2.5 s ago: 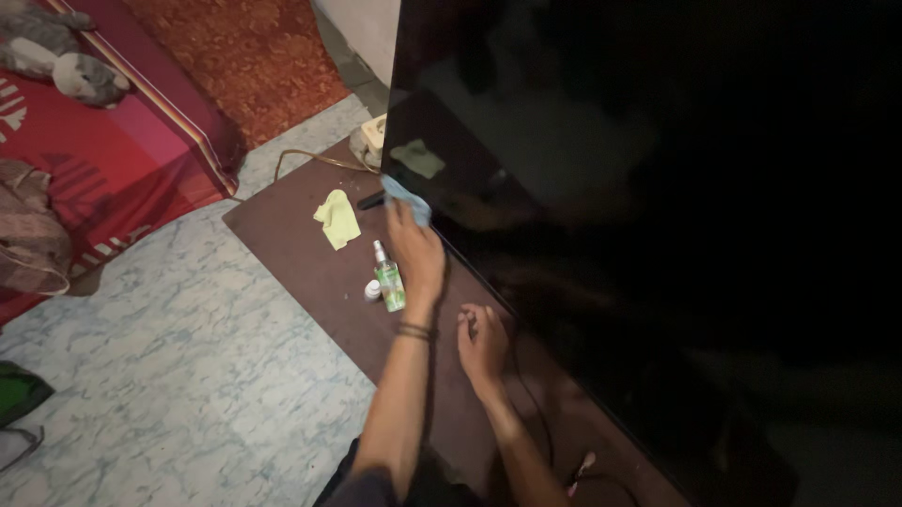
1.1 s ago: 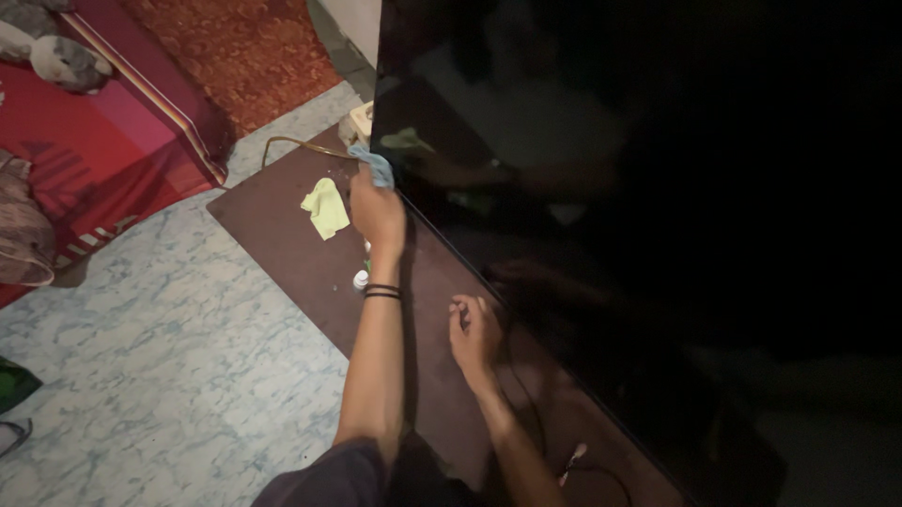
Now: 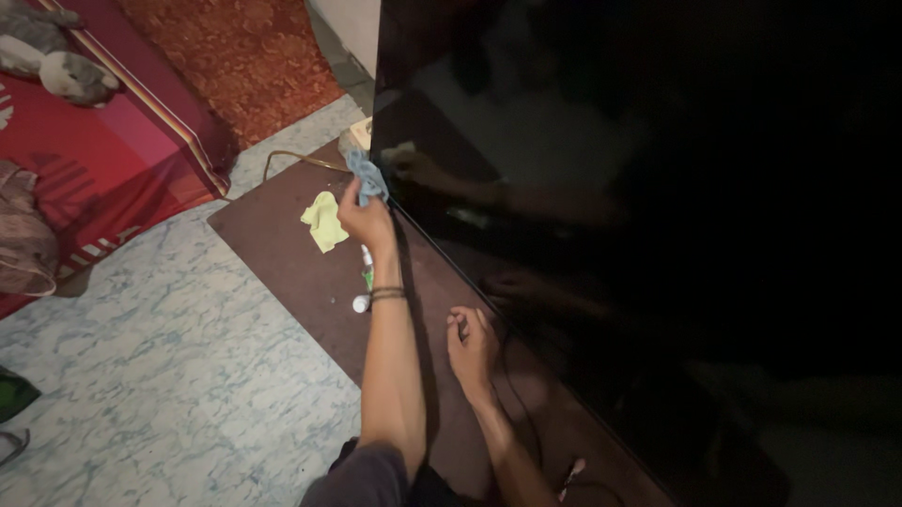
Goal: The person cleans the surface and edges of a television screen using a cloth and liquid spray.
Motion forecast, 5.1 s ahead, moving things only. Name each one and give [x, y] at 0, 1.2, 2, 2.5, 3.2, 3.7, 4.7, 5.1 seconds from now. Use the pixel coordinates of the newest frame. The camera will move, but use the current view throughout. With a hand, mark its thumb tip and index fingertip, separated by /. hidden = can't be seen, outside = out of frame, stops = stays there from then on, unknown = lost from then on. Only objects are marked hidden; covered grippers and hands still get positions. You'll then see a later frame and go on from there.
blue cloth: [368, 176] [399, 210] [444, 243] [487, 292] [438, 238] [383, 208] [364, 178] [368, 196]
left hand: [371, 188]/[360, 180] [401, 223]/[391, 211] [444, 252]/[438, 246] [490, 304]/[484, 297] [444, 241]/[445, 225] [389, 234]/[378, 213] [395, 211]/[376, 174] [381, 232]/[366, 190]
right hand: [452, 319]/[454, 311] [458, 321]/[460, 313] [476, 318]/[479, 313] [495, 334]/[495, 330] [490, 336]/[491, 334] [489, 340]/[491, 337] [424, 287]/[429, 280] [432, 286]/[436, 281]

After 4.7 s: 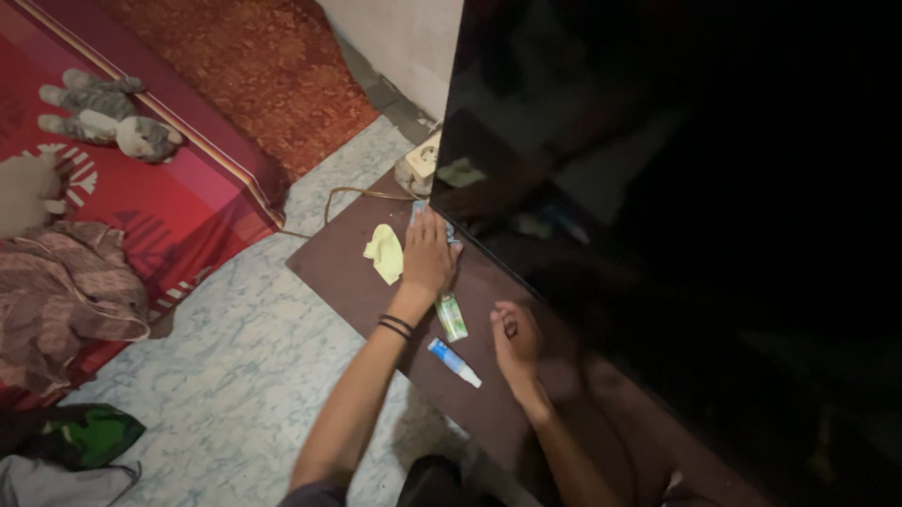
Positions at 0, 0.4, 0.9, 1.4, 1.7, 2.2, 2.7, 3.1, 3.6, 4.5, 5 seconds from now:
blue cloth: [427, 217] [434, 233] [431, 228] [431, 223] [421, 238] [437, 247] [436, 237] [414, 243] [413, 241] [427, 250] [498, 280]
left hand: [458, 244]/[438, 212] [448, 265]/[431, 228] [425, 243]/[427, 215] [445, 251]/[439, 222] [471, 246]/[438, 216] [452, 282]/[437, 237] [457, 276]/[444, 225] [432, 282]/[420, 230] [434, 279]/[412, 228] [423, 237]/[421, 230] [484, 270]/[491, 283]

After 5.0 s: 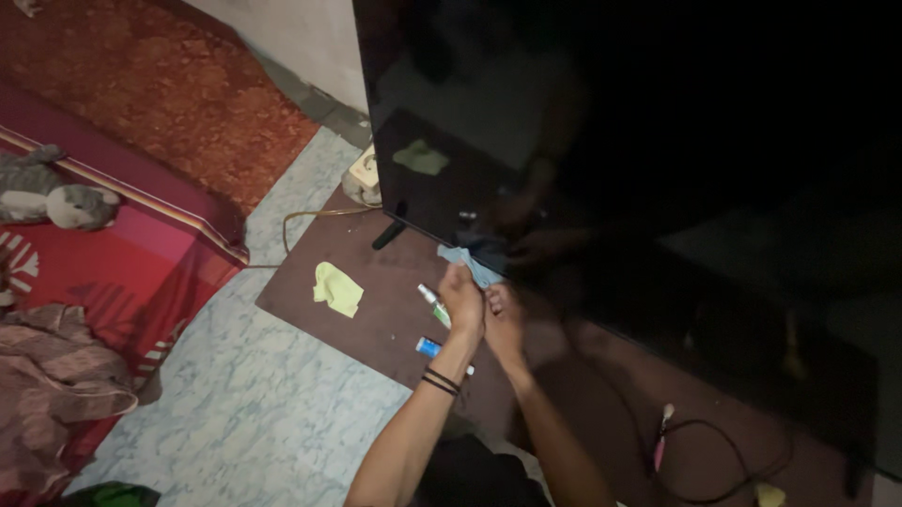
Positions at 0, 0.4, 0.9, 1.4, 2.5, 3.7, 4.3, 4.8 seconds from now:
blue cloth: [472, 265] [477, 270] [496, 279] [447, 247] [501, 258] [516, 325] [523, 348] [523, 348]
blue and white spray bottle: [431, 349] [431, 349] [431, 349] [431, 349] [431, 349] [454, 353] [485, 343] [655, 413]
left hand: [455, 258]/[467, 269] [463, 273]/[471, 279] [481, 276]/[488, 285] [440, 251]/[453, 253] [496, 271]/[499, 245] [447, 352]/[462, 325] [471, 345]/[485, 333] [474, 323]/[486, 324]
right hand: [484, 295]/[485, 293] [495, 295]/[498, 293] [507, 302]/[507, 297] [526, 309]/[526, 304] [524, 300]/[527, 289] [520, 326]/[539, 307] [488, 353]/[498, 330] [635, 399]/[623, 383]

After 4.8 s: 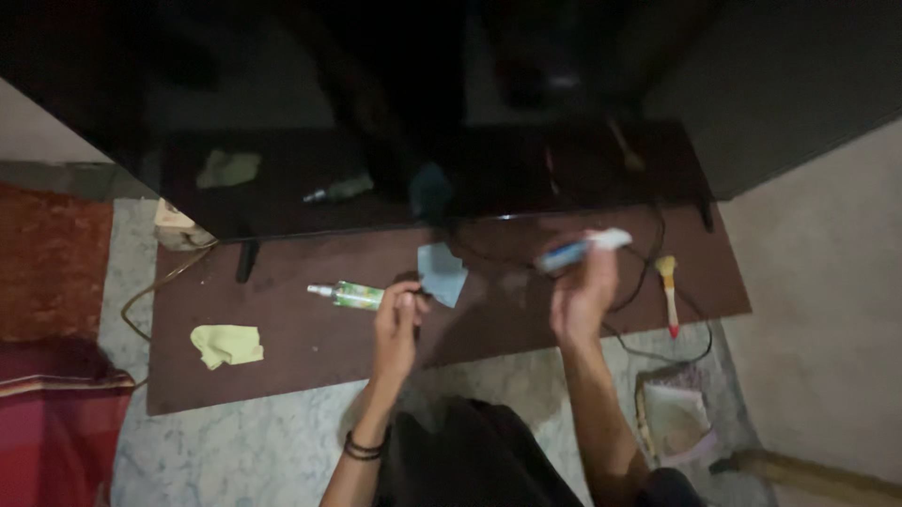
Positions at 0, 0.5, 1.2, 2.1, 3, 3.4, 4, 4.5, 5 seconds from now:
blue and white spray bottle: [582, 249] [500, 275] [506, 305] stops
small clear spray bottle with blue label: hidden hidden hidden [461, 239] [582, 228] [646, 235] [753, 190] [714, 169] [597, 180]
left hand: [408, 292]/[418, 285] [455, 261]/[427, 237] [442, 219]/[426, 204] [454, 272]/[451, 247] [545, 241]/[543, 223] [662, 244]/[666, 213] [592, 224]/[590, 233] [537, 223]/[530, 244] [451, 248]/[454, 263]
right hand: [567, 252]/[551, 247] [490, 279]/[494, 262] [464, 218]/[466, 206] [471, 259]/[470, 236] [587, 251]/[570, 236] [648, 244]/[624, 228] [795, 187]/[716, 199] [745, 163]/[679, 182] [619, 180]/[566, 188]

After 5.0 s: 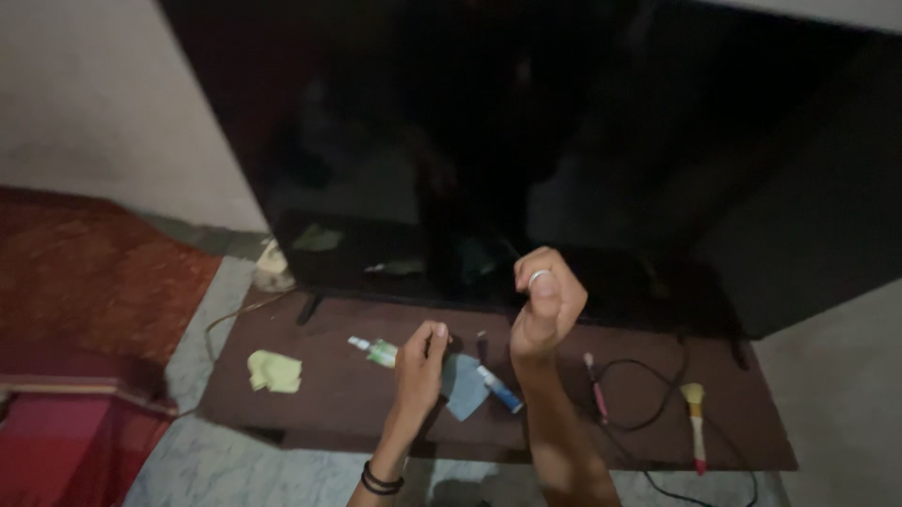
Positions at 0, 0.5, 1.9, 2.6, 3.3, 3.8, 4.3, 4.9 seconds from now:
yellow cloth: [275, 372] [275, 372] [275, 372] [275, 372] [275, 372] [275, 372] [275, 372] [238, 379]
small clear spray bottle with blue label: [540, 282] [624, 316] [542, 407] [614, 438] [753, 496] [715, 475] [545, 375] [364, 371]
left hand: [442, 327]/[445, 344] [438, 326]/[443, 341] [487, 386]/[490, 402] [466, 392]/[473, 410] [698, 417]/[693, 437] [658, 395]/[659, 419] [470, 371]/[468, 375] [269, 392]/[244, 392]
right hand: [547, 281]/[523, 287] [657, 317]/[610, 315] [545, 399]/[529, 411] [641, 434]/[611, 432] outside/[752, 488] [743, 480]/[706, 466] [533, 374]/[542, 362] [355, 383]/[361, 364]

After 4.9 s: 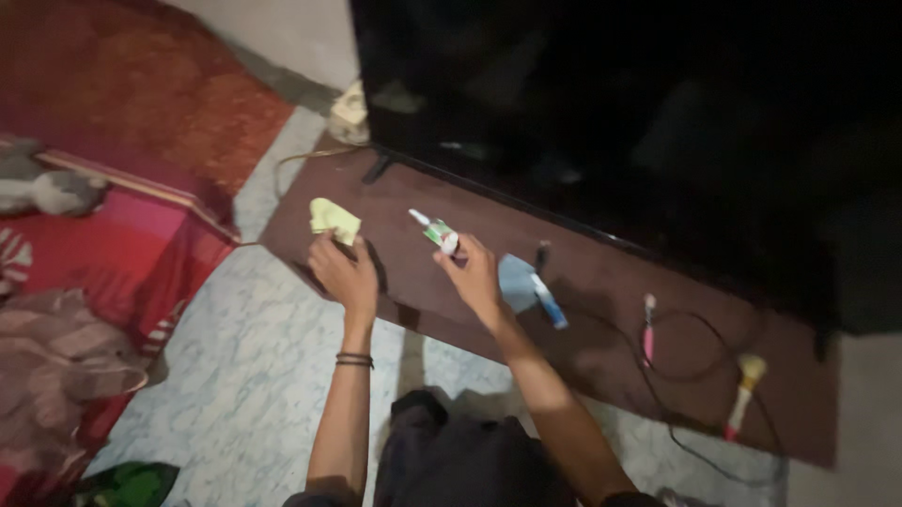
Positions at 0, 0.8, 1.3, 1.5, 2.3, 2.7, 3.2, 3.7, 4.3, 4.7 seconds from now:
yellow cloth: [334, 221] [479, 236] [596, 229] [637, 234] [699, 286] [808, 339] [741, 325] [795, 364] [828, 388] [838, 337]
small clear spray bottle with blue label: [451, 246] [444, 256] [439, 262] stops
left hand: [360, 239]/[338, 233] [463, 225]/[460, 214] [546, 204]/[539, 182] [592, 211]/[596, 189] [624, 222]/[605, 246] [635, 255]/[627, 272] [731, 338]/[757, 277] [804, 355]/[794, 341] [780, 352]/[773, 340] [729, 341]/[727, 329]
right hand: [438, 256]/[448, 239] [491, 238]/[489, 218] [613, 219]/[602, 220] [639, 225]/[623, 228] [734, 270]/[718, 282] [742, 319]/[722, 324] [697, 313]/[699, 336] [832, 357]/[792, 345] [864, 421]/[844, 382] [844, 362]/[836, 335]

